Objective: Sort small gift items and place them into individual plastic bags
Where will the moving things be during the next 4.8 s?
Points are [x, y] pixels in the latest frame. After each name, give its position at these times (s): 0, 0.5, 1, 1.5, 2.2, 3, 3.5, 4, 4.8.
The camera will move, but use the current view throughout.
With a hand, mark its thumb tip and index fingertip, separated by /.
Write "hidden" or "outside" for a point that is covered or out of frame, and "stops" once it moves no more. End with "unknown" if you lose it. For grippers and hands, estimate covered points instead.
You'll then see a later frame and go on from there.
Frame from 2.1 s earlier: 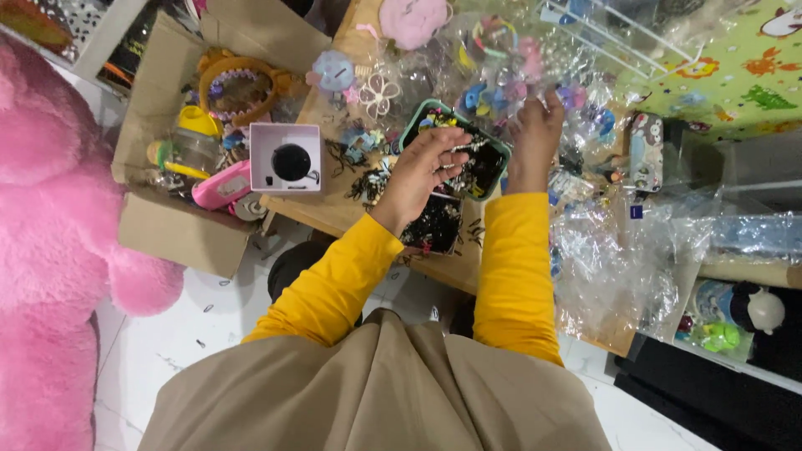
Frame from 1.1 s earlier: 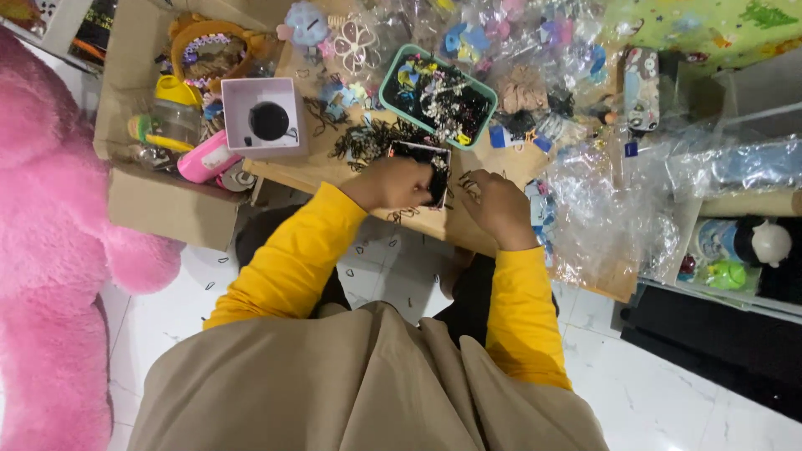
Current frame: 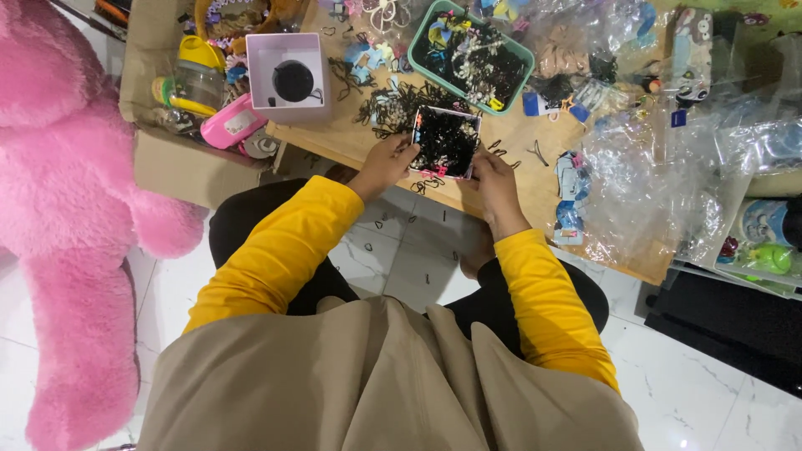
small square box of black hair elastics: [444, 142] [453, 150] [466, 164] [459, 154] [450, 148] [454, 154] stops
gray beaded bracelet: hidden hidden hidden hidden hidden [404, 114] [442, 115] [477, 124] [525, 117]
left hand: [421, 144]/[411, 139] [430, 153]/[418, 143] [440, 168]/[434, 153] [410, 135]/[412, 128] [383, 98]/[384, 104] [405, 96]/[401, 97] [394, 101]/[401, 87] [428, 112]/[422, 116] [437, 138]/[436, 133]
right hand: [477, 152]/[472, 148] [482, 169]/[486, 163] [487, 188]/[488, 181] [487, 180]/[495, 162] [452, 157]/[451, 140] [427, 132]/[430, 138] [475, 109]/[473, 113] [499, 111]/[497, 114] [536, 109]/[533, 110]

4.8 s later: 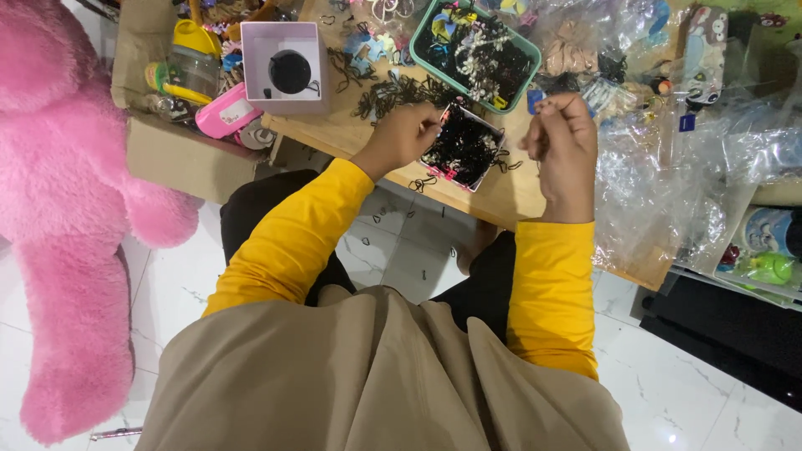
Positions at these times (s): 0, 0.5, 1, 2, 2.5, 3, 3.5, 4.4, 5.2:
small square box of black hair elastics: [462, 147] [466, 145] [450, 132] [446, 120] stops
gray beaded bracelet: [538, 118] hidden hidden [512, 179] [518, 182] stops
small clear plastic bag: hidden hidden [521, 141] [521, 141] [530, 140] [560, 133] [547, 131] [529, 137] [523, 140]
left hand: [441, 132]/[440, 126] [435, 142]/[428, 140] [413, 125]/[409, 127] [471, 151]/[473, 143] [493, 153]/[496, 147] [504, 146]/[513, 132] [520, 131]/[523, 129] [511, 133]/[523, 127] [507, 135]/[503, 134]
right hand: [546, 105]/[543, 107] [526, 152]/[533, 152] [540, 153]/[544, 153] [521, 181]/[526, 177] [504, 160]/[505, 139] [570, 135]/[572, 141] [571, 118]/[563, 132] [516, 134]/[526, 130] [543, 135]/[545, 122]

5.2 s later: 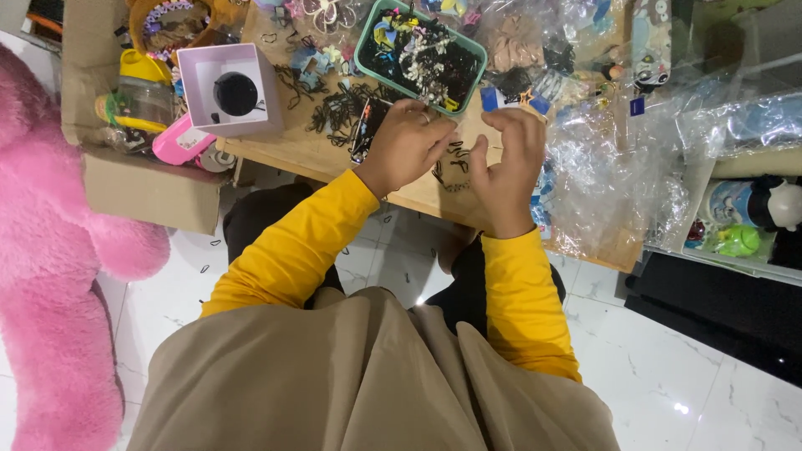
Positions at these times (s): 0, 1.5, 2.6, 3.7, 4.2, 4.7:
small clear plastic bag: [461, 140] [467, 147] [466, 157] [459, 158] [448, 158] [446, 165]
left hand: [454, 134]/[451, 133] [463, 142]/[469, 135] [457, 143]/[470, 133] [462, 145]/[455, 136] [459, 128]/[445, 132] [461, 158]/[446, 146]
right hand: [485, 132]/[484, 119] [477, 135]/[483, 115] [484, 134]/[485, 140] [474, 133]/[473, 141] [455, 140]/[465, 139] [465, 155]/[472, 156]

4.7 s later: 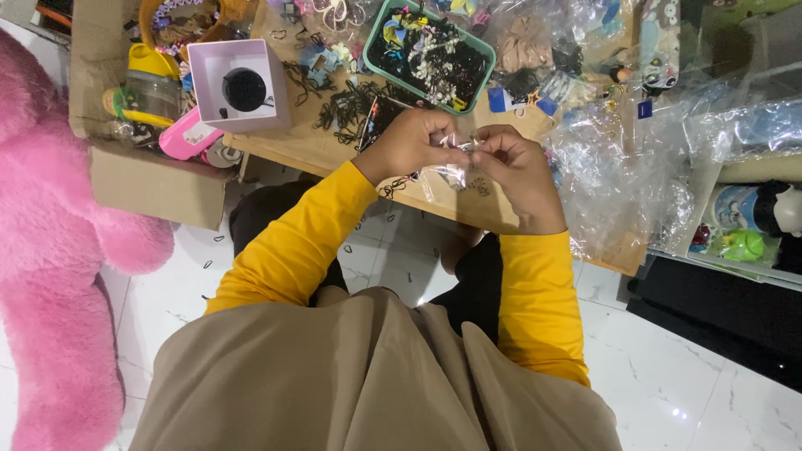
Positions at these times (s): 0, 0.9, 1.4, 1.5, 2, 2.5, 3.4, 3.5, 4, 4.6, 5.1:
small clear plastic bag: [452, 167] [462, 137] [460, 147] [460, 153] [459, 192] [454, 171] [465, 154] [465, 151] [474, 138] [458, 150] [461, 151]
left hand: [468, 160]/[453, 147] [455, 137]/[448, 131] [456, 145]/[450, 137] [458, 156]/[451, 147] [444, 191]/[451, 188] [445, 170]/[445, 168] [456, 145]/[459, 146] [459, 139]/[467, 143] [465, 130]/[481, 115] [458, 164]/[470, 110] [459, 160]/[465, 116]
right hand: [472, 158]/[479, 158] [480, 137]/[483, 132] [471, 147]/[478, 150] [469, 158]/[475, 159] [469, 204]/[476, 199] [485, 159]/[488, 156] [488, 148]/[486, 144] [483, 147]/[480, 140] [495, 138]/[477, 134] [459, 155]/[451, 130] [473, 163]/[475, 129]

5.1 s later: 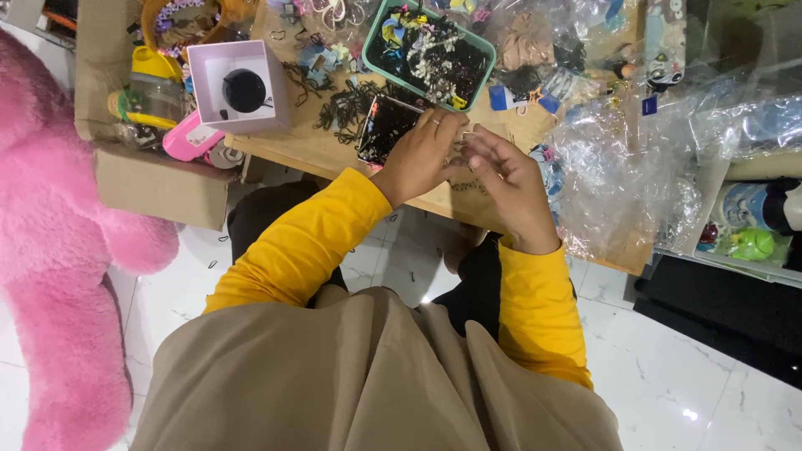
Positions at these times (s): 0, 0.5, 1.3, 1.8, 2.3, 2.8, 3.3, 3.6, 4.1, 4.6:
gray beaded bracelet: [467, 185] [467, 185] [478, 176] [487, 185] [503, 192] [495, 202] [487, 203] [471, 196] [444, 189] [439, 180]
small clear plastic bag: [461, 150] [457, 156] [397, 181] [406, 170] [424, 170] [442, 176] [444, 184] [445, 185] [446, 183] [440, 180]
left hand: [460, 159]/[465, 115] [452, 158]/[455, 121] [403, 196]/[394, 162] [410, 191]/[399, 152] [424, 193]/[413, 153] [449, 199]/[441, 160] [460, 200]/[447, 165] [463, 197]/[449, 164] [470, 192]/[447, 160] [466, 184]/[445, 153]
right hand: [473, 162]/[476, 128] [507, 156]/[513, 128] [485, 179]/[494, 172] [492, 180]/[496, 182] [526, 189]/[527, 184] [524, 194]/[525, 190] [518, 192]/[520, 193] [495, 189]/[496, 190] [465, 181]/[469, 179] [454, 170]/[456, 166]

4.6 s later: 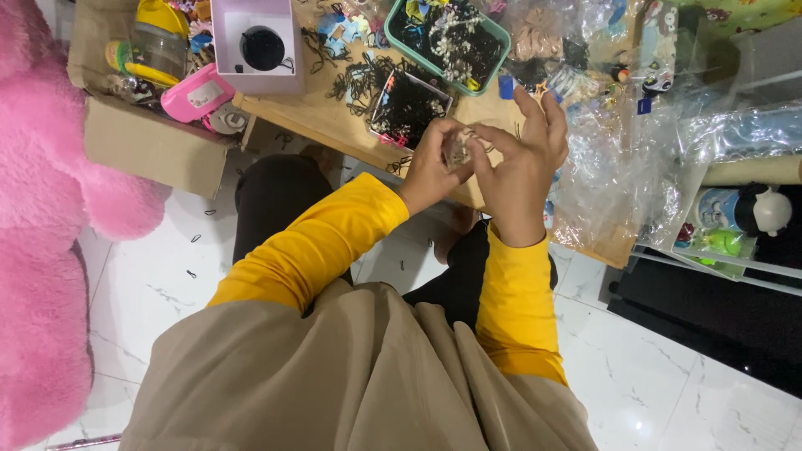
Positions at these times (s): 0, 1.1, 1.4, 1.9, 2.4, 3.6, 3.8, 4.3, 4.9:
gray beaded bracelet: [457, 149] [453, 141] [458, 151] [479, 185] [481, 177] [477, 154] [482, 149] [487, 147] [489, 152]
small clear plastic bag: [457, 150] [456, 139] [459, 147] [480, 175] [482, 169] [485, 141] [491, 136] [495, 136] [496, 145]
left hand: [479, 159]/[462, 127] [481, 151]/[463, 115] [482, 157]/[470, 117] [484, 165]/[498, 157] [486, 155]/[497, 152] [483, 122]/[495, 119] [481, 118]/[487, 106] [485, 114]/[493, 102] [481, 121]/[489, 124]
right hand: [474, 139]/[478, 133] [447, 163]/[473, 125] [468, 139]/[472, 150] [492, 168]/[497, 165] [504, 158]/[531, 163] [509, 128]/[518, 120] [514, 126]/[521, 119] [520, 128]/[529, 119] [525, 140]/[528, 138]

